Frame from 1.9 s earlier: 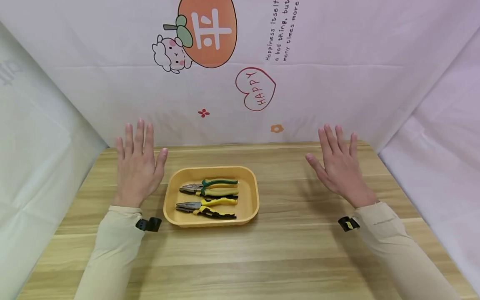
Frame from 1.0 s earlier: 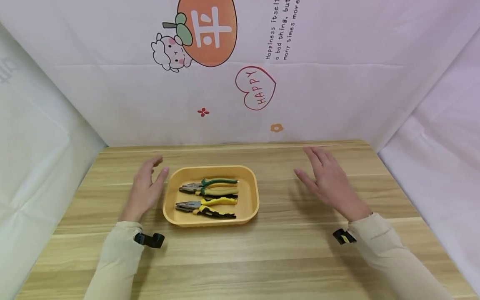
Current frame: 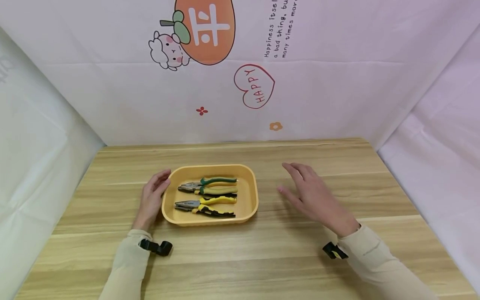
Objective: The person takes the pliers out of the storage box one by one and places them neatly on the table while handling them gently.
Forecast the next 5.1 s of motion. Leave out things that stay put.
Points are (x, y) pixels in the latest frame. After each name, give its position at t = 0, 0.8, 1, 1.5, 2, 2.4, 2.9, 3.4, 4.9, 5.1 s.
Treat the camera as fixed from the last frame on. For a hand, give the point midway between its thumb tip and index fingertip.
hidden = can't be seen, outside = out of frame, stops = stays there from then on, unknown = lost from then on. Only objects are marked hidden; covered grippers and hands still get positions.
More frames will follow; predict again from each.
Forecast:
right hand: (286, 176) (270, 183) (263, 185) (243, 190) (230, 198) (224, 203) (219, 206) (217, 208) stops

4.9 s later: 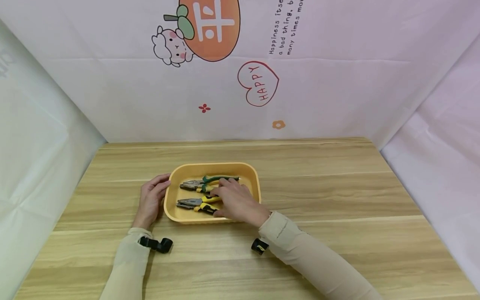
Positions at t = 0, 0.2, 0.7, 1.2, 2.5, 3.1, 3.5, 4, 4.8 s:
yellow and black needle-nose pliers: (207, 203) (207, 203) (207, 202) (209, 195) (244, 176) (265, 173) (273, 172) (282, 173) (284, 179)
right hand: (216, 206) (215, 206) (215, 205) (216, 199) (252, 182) (272, 177) (280, 177) (287, 178) (288, 187)

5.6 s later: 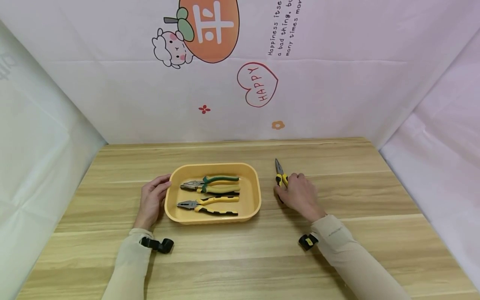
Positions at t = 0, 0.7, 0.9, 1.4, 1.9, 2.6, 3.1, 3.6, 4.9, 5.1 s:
right hand: (288, 188) (286, 186) (285, 185) (285, 183) (284, 183) (283, 182) (284, 178) (280, 171) (255, 174) (250, 177)

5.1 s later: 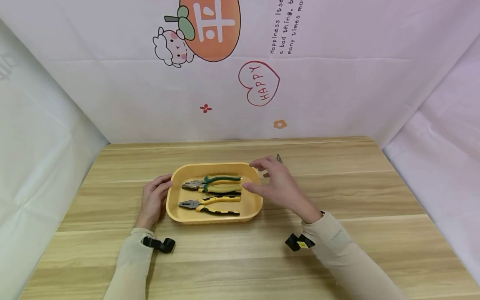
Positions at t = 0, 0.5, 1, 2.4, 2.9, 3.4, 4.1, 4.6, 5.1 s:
right hand: (251, 177) (242, 179) (233, 180) (226, 179) (222, 182) (220, 185) stops

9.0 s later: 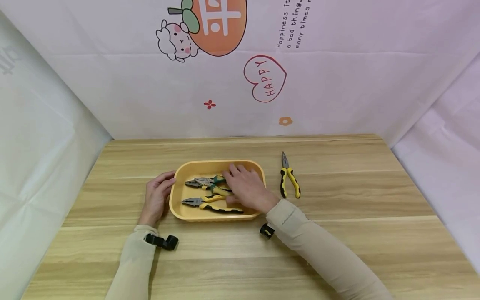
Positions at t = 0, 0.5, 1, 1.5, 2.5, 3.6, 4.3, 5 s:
green and yellow handled pliers: (220, 183) (216, 185) (217, 185) (217, 185) (253, 169) (290, 165) (312, 164) (311, 167)
right hand: (228, 189) (228, 189) (228, 191) (228, 189) (262, 173) (297, 174) (318, 172) (317, 176)

